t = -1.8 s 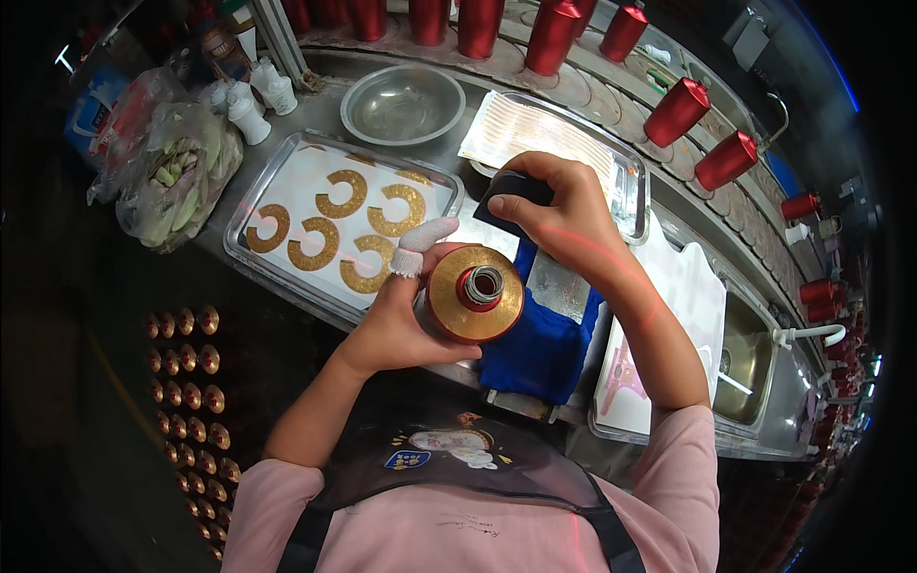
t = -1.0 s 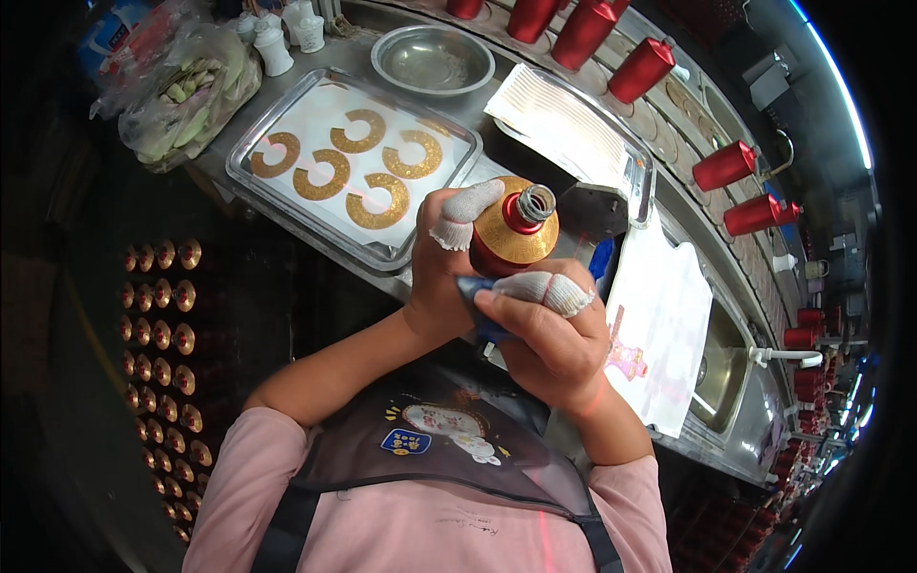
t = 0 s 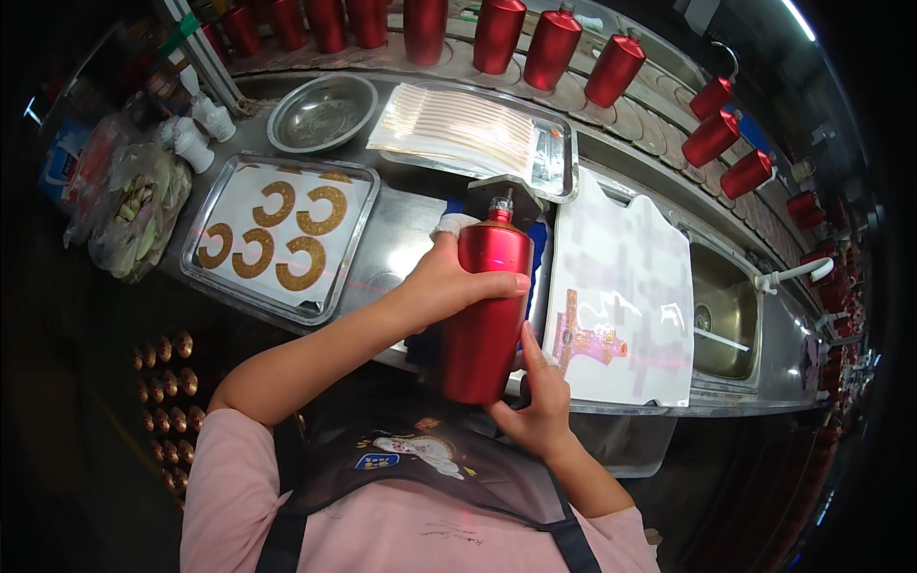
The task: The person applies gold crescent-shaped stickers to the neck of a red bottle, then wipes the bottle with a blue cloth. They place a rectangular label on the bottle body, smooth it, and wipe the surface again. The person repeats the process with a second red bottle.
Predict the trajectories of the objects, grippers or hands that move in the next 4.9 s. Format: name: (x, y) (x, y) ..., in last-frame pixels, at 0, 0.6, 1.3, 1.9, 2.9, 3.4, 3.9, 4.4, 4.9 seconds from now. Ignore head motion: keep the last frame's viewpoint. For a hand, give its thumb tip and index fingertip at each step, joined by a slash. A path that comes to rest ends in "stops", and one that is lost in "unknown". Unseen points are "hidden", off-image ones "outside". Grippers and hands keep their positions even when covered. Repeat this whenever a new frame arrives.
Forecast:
red bottle with gold shoulder: (484, 308) (487, 284) (492, 284) (492, 284) (492, 284) (501, 285) stops
dark flat scraper: hidden hidden (549, 389) (628, 278) (551, 431) (556, 440) stops
thin gold strip decal: hidden hidden hidden (594, 181) (493, 365) stops
left hand: (523, 283)/(480, 239) (498, 306)/(445, 216) (390, 131)/(365, 115) (574, 153)/(573, 124) (455, 350)/(451, 313) (469, 357)/(448, 282) (473, 361)/(449, 281) (474, 359)/(454, 285) (459, 357)/(441, 289)
right hand: (488, 392)/(526, 321) (487, 381)/(525, 304) (546, 341)/(558, 292) (586, 209)/(583, 206) (536, 374)/(542, 382) (541, 378)/(548, 388) stops

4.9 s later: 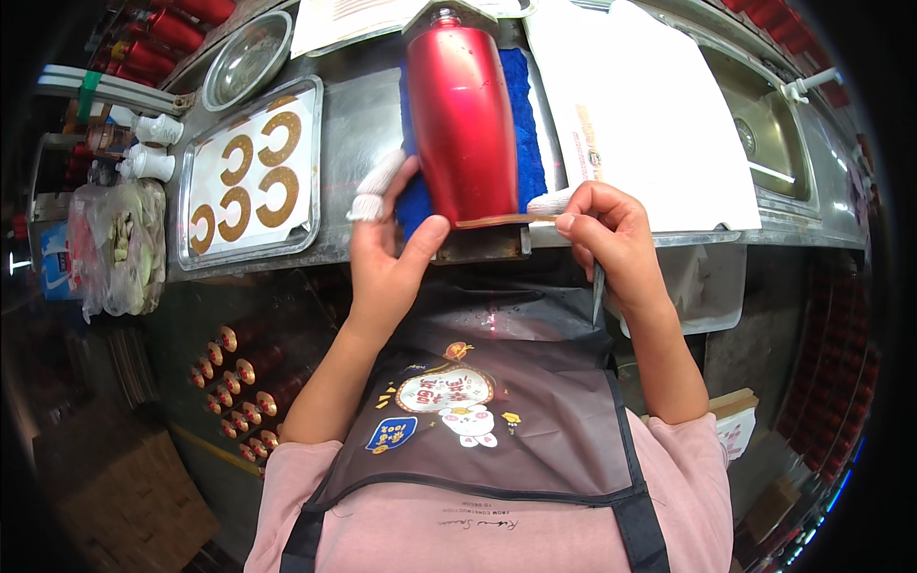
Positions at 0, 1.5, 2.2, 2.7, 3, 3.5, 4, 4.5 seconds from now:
dark flat scraper: (598, 291) (576, 284) (596, 297) (599, 311) (600, 297) (592, 291) (579, 296) (594, 295)
left hand: (446, 221)/(403, 157) (493, 214)/(509, 165) (449, 261)/(445, 219) (448, 259)/(446, 217) (446, 255)/(451, 216) (459, 248)/(484, 213) (474, 226)/(452, 155) (449, 256)/(453, 214)
right hand: (558, 217)/(568, 230) (539, 214)/(552, 222) (557, 223)/(569, 233) (560, 227)/(572, 238) (565, 217)/(575, 229) (556, 211)/(564, 220) (536, 223)/(545, 227) (552, 214)/(563, 221)

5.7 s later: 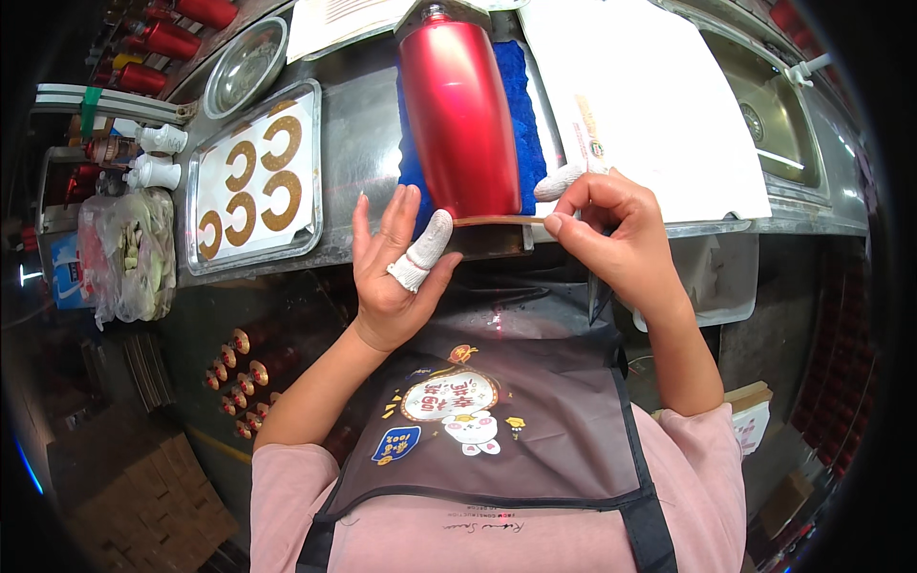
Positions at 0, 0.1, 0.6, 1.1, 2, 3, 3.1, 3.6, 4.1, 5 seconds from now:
dark flat scraper: (596, 297) (596, 291) (590, 280) (588, 294) (593, 284) (609, 288) (606, 284) (592, 285) (618, 299) (589, 292)
thin gold strip decal: (494, 219) (496, 216) (518, 213) (487, 219) (510, 210) (503, 213) (507, 210) (490, 214) (501, 217) (488, 216)
left hand: (449, 257)/(448, 217) (449, 255)/(451, 216) (470, 240)/(501, 210) (451, 252)/(431, 194) (462, 245)/(495, 212) (456, 256)/(456, 212) (461, 251)/(467, 212) (480, 215)/(445, 145) (456, 259)/(450, 214) (466, 235)/(429, 165)
right hand: (553, 223)/(568, 228) (551, 217)/(565, 222) (542, 209)/(554, 214) (539, 224)/(551, 227) (549, 207)/(559, 211) (562, 210)/(573, 212) (559, 207)/(570, 208) (540, 216)/(552, 219) (567, 220)/(579, 224) (539, 224)/(551, 224)

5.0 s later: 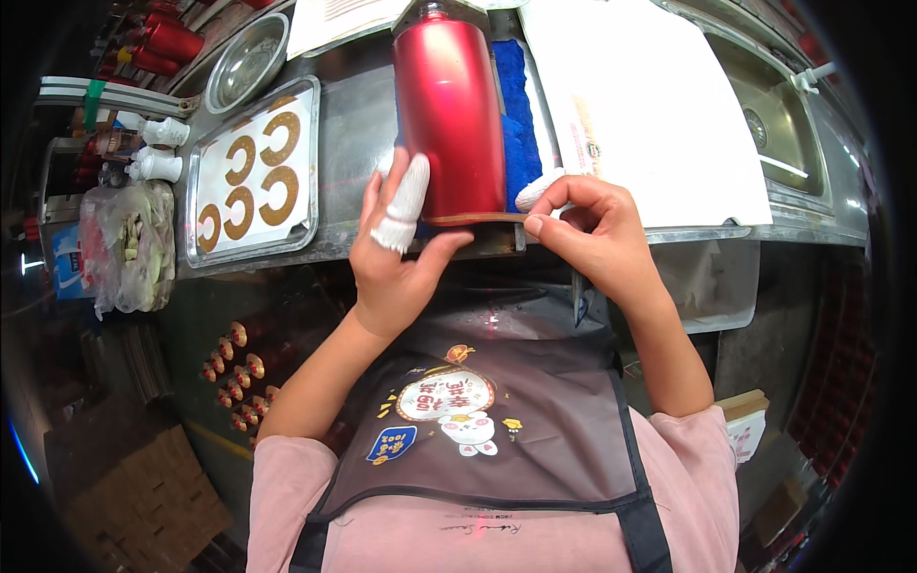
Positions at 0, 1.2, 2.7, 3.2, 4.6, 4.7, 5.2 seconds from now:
dark flat scraper: (579, 297) (562, 298) (558, 290) (562, 283) (509, 304) (497, 303) (540, 289)
thin gold strip decal: (480, 218) (471, 218) (480, 215) (472, 215) (452, 221) (476, 218) (467, 220)
left hand: (458, 236)/(423, 166) (465, 226)/(429, 158) (446, 257)/(445, 214) (469, 236)/(498, 205) (444, 246)/(407, 190) (445, 243)/(409, 187) (463, 225)/(439, 167)
right hand: (530, 227)/(542, 228) (517, 222)/(527, 226) (514, 212)/(528, 191) (524, 207)/(533, 189) (480, 221)/(514, 159) (475, 214)/(512, 147) (491, 210)/(525, 156)

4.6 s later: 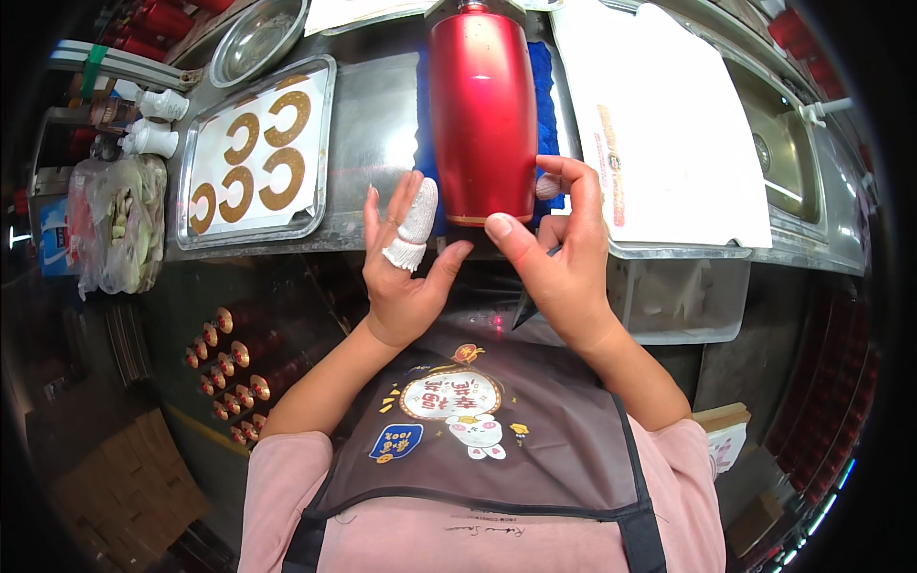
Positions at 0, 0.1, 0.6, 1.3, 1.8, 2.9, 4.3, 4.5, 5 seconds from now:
dark flat scraper: (524, 308) (513, 306) (556, 295) (564, 323) (576, 327) (574, 310) (555, 309) (555, 309) (562, 303)
thin gold strip decal: (473, 221) (498, 219) (489, 220) (499, 220) (503, 217) (519, 216) (496, 220) (501, 218) (480, 218)
left hand: (458, 244)/(427, 184) (458, 241)/(429, 181) (483, 225)/(468, 164) (474, 249)/(455, 183) (471, 262)/(460, 212) (474, 249)/(497, 218) (457, 254)/(462, 213) (462, 251)/(475, 213) (496, 227)/(527, 187)
right hand: (502, 222)/(540, 163) (497, 215)/(540, 152) (515, 212)/(549, 161) (542, 231)/(551, 230) (553, 229)/(561, 235) (550, 220)/(554, 222) (526, 221)/(543, 198) (528, 220)/(545, 197) (545, 217)/(554, 192)

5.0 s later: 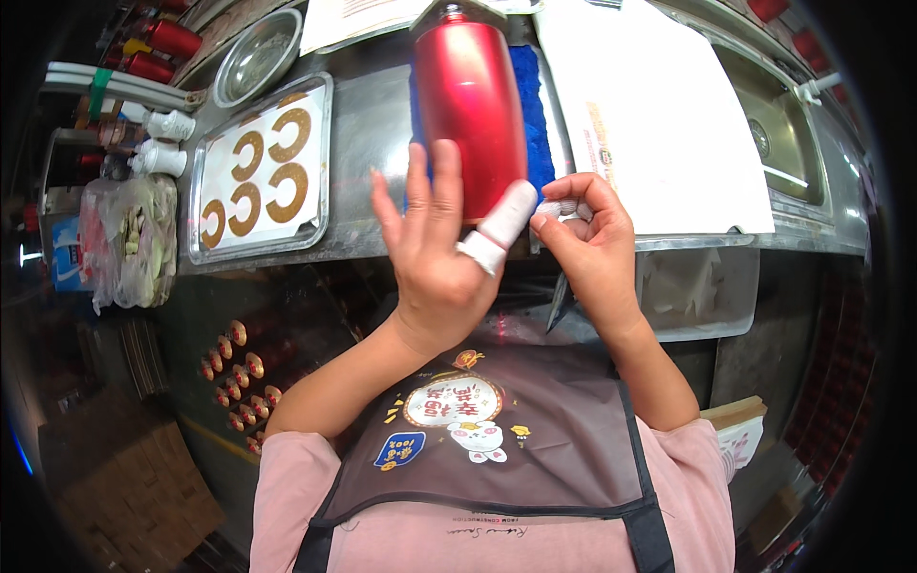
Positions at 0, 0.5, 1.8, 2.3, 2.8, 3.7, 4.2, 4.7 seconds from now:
red bottle with gold shoulder: (470, 115) (467, 122) (471, 117) (469, 113) (459, 98) (468, 117) (473, 125) (476, 125)
dark flat scraper: (560, 301) hidden (511, 297) (548, 297) hidden hidden hidden (727, 174)
thin gold strip decal: (474, 221) (482, 224) hidden (508, 210) (492, 215) (462, 225) (487, 227) (491, 230)
pink and gold label decal: (609, 152) (609, 152) (609, 152) (609, 152) (609, 152) (609, 152) (622, 165) (663, 91)
left hand: (492, 229)/(517, 187) (451, 258)/(434, 206) (466, 256)/(471, 216) (510, 245)/(522, 210) (506, 203)/(521, 129) (475, 217)/(451, 142) (482, 224)/(456, 145) (486, 226)/(463, 150)
right hand: (539, 216)/(546, 191) (465, 235)/(518, 158) (494, 215)/(512, 162) (556, 216)/(544, 179) (519, 267)/(508, 235) (516, 272)/(485, 241) (623, 197)/(666, 175) (692, 116)/(721, 76)

